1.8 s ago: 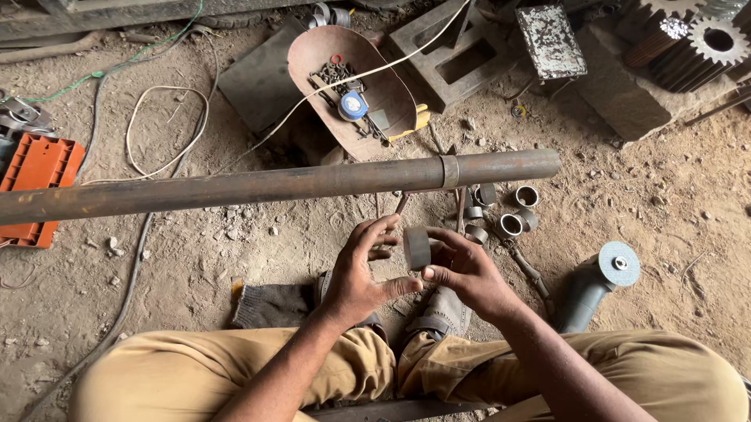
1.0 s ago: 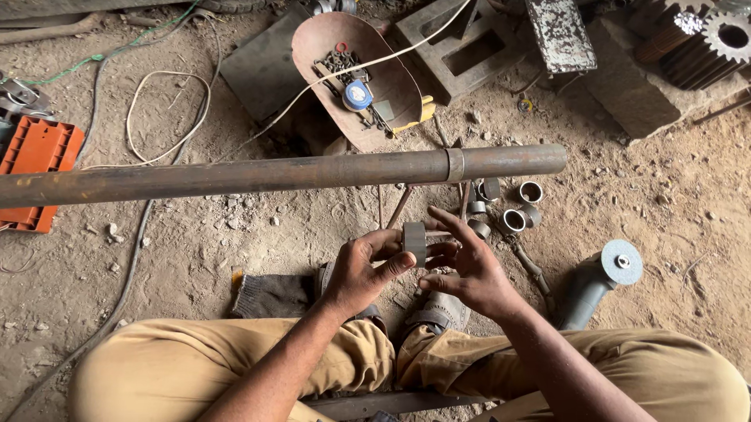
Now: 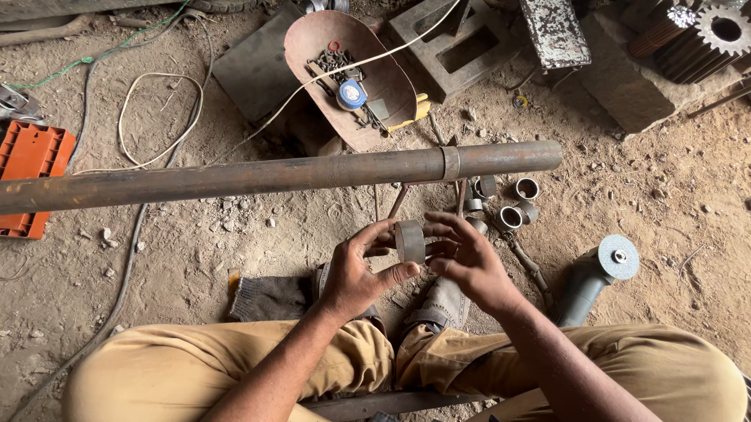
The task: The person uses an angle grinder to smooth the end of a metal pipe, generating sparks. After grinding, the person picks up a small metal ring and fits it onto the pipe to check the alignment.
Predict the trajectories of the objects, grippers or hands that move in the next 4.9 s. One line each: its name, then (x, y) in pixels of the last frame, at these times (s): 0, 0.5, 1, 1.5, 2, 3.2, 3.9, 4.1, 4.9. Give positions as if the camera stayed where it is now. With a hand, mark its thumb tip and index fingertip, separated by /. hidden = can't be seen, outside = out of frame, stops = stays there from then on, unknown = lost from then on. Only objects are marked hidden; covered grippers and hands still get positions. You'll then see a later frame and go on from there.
left hand: (416, 275)/(398, 225) (408, 273)/(406, 237) (424, 284)/(407, 218) (415, 270)/(398, 224) (410, 272)/(406, 234) (411, 267)/(406, 239) (425, 287)/(403, 217) (424, 280)/(407, 224) (423, 279)/(404, 227)
right hand: (430, 260)/(426, 215) (420, 277)/(418, 221) (431, 265)/(420, 235) (420, 272)/(416, 225) (418, 277)/(417, 221) (419, 282)/(423, 213) (429, 261)/(420, 232) (431, 262)/(419, 234) (426, 267)/(419, 223)

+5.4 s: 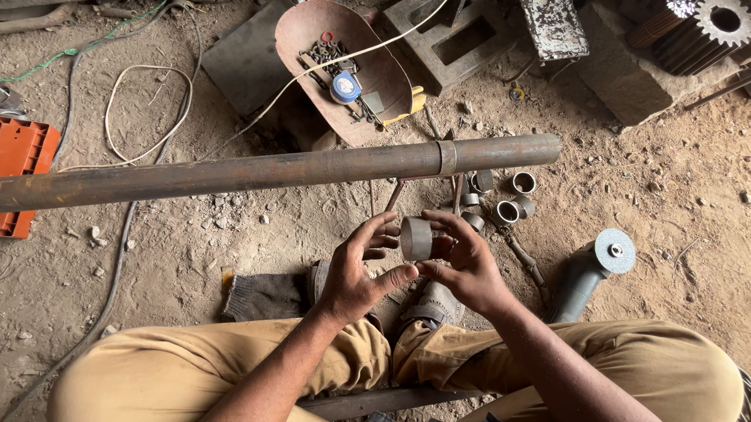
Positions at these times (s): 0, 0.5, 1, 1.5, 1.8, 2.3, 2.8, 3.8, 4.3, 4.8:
short steel ring: (415, 238) (405, 245) (409, 246) (418, 241) (422, 239) (423, 241) (433, 231) (430, 238) (417, 245) (410, 248)
left hand: (412, 276)/(392, 215) (414, 275)/(397, 221) (419, 283)/(402, 220) (413, 277)/(395, 216) (418, 282)/(400, 222) (424, 291)/(410, 228) (408, 284)/(390, 206) (411, 274)/(394, 210) (419, 279)/(402, 218) (404, 270)/(400, 228)
right hand: (419, 265)/(423, 213) (410, 288)/(420, 211) (420, 271)/(415, 220) (433, 263)/(420, 217) (438, 259)/(424, 218) (438, 265)/(423, 222) (458, 247)/(426, 217) (440, 259)/(432, 214) (424, 272)/(423, 220) (419, 280)/(416, 230)

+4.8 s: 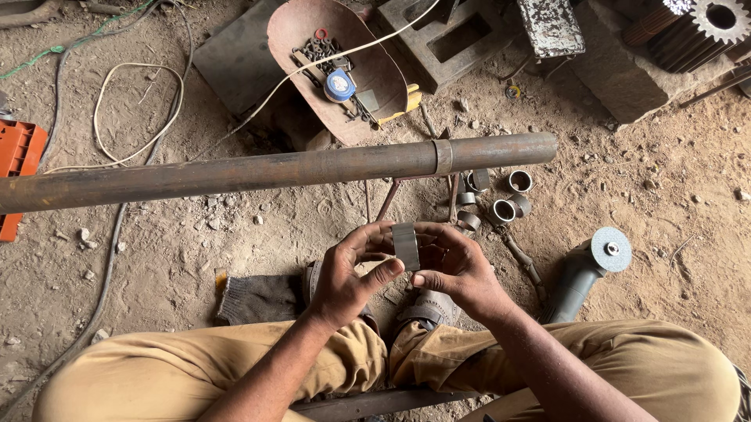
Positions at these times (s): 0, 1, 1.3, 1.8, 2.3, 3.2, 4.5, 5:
short steel ring: (405, 247) (368, 229) (372, 226) (379, 227) (384, 243) (384, 245) (384, 249) (389, 252)
short steel ring: (468, 220) (468, 220) (464, 216) (436, 215) (354, 256) (385, 249) (394, 257) (398, 256)
left hand: (399, 269)/(395, 228) (362, 240)/(361, 211) (365, 238)/(364, 208) (375, 240)/(371, 207) (397, 271)/(380, 220) (395, 276)/(378, 221) (395, 273)/(383, 230) (403, 287)/(391, 231)
right hand: (414, 280)/(411, 229) (469, 221)/(474, 194) (464, 229)/(469, 223) (455, 232)/(453, 224) (417, 259)/(414, 260) (421, 264)/(416, 263) (422, 270)/(420, 222) (418, 271)/(416, 223)

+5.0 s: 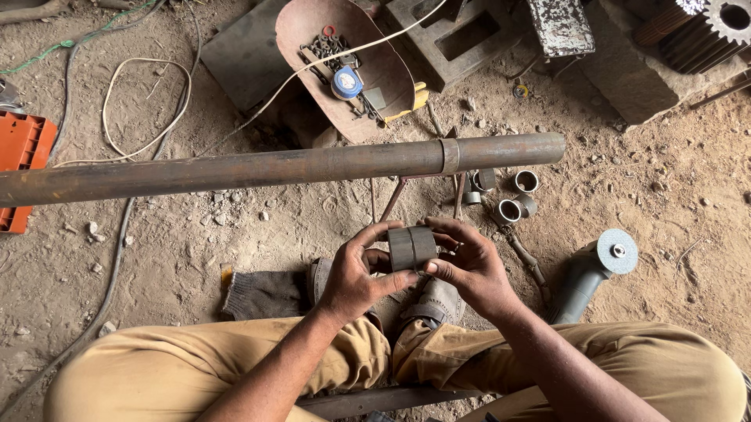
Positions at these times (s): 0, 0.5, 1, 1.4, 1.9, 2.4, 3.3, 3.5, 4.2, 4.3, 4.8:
left hand: (414, 283)/(402, 228) (413, 280)/(398, 223) (408, 280)/(398, 225) (407, 281)/(397, 226) (408, 282)/(399, 229) (397, 255)/(404, 232) (401, 260)/(396, 223) (401, 262)/(396, 223) (400, 271)/(399, 222) stops
right hand: (429, 268)/(427, 221) (431, 263)/(431, 219) (429, 268)/(426, 222) (427, 267)/(425, 222) (428, 266)/(424, 222) (430, 257)/(427, 219) (433, 253)/(427, 221) (433, 253)/(427, 221) (431, 264)/(427, 222) stops

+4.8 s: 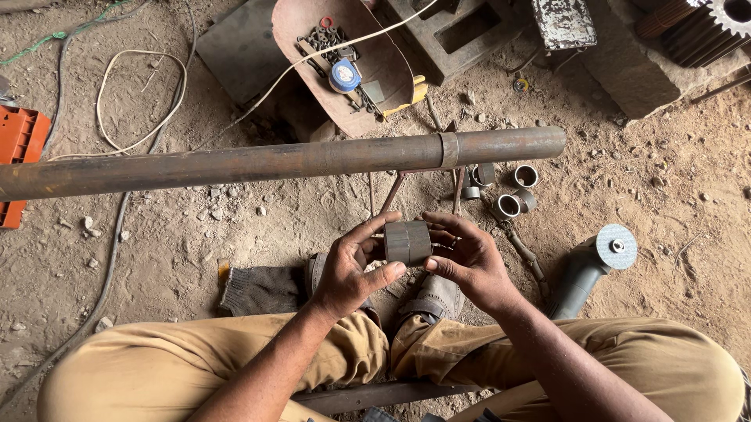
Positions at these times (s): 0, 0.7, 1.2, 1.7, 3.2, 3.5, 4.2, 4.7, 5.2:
short steel ring: (397, 243) (395, 244) (396, 246) (408, 258) (396, 248) stops
short steel ring: (419, 241) (419, 242) (426, 245) (432, 255) (421, 244) (419, 246) (420, 245) (425, 241) (420, 246)
left hand: (398, 271)/(397, 216) (401, 273)/(397, 217) (407, 274)/(399, 219) (415, 284)/(417, 235) (417, 278)/(404, 224) stops
right hand: (428, 263)/(425, 215) (428, 262)/(424, 216) (442, 240)/(426, 220) (442, 228)/(427, 246) (430, 257)/(426, 221) (428, 256)/(422, 227) (429, 260)/(425, 221) (435, 254)/(430, 217) (428, 265)/(422, 222)

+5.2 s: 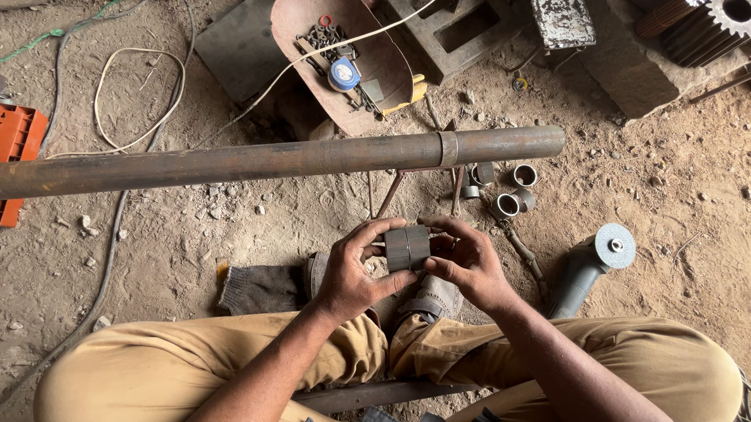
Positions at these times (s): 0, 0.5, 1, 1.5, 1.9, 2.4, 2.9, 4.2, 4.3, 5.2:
short steel ring: (397, 249) (397, 249) (397, 250) (394, 254) (392, 257) (394, 257) (402, 261) (400, 263) (399, 262) (412, 246)
short steel ring: (419, 246) (418, 244) (418, 246) (415, 249) (414, 252) (416, 258) (425, 267) (423, 267) (422, 263) (439, 246)
left hand: (417, 279)/(405, 224) (417, 280)/(405, 225) (417, 281)/(406, 224) (411, 284)/(403, 229) (411, 287)/(401, 231) (406, 283)/(401, 242) (412, 292)/(414, 244) (420, 294)/(403, 221) (419, 294)/(401, 219) (395, 279)/(393, 215)
right hand: (427, 265)/(422, 221) (427, 264)/(424, 220) (426, 265)/(421, 221) (424, 270)/(418, 223) (423, 269)/(414, 227) (407, 303)/(412, 223) (409, 295)/(414, 241) (409, 293)/(411, 240) (411, 293)/(414, 232) (421, 274)/(420, 230)

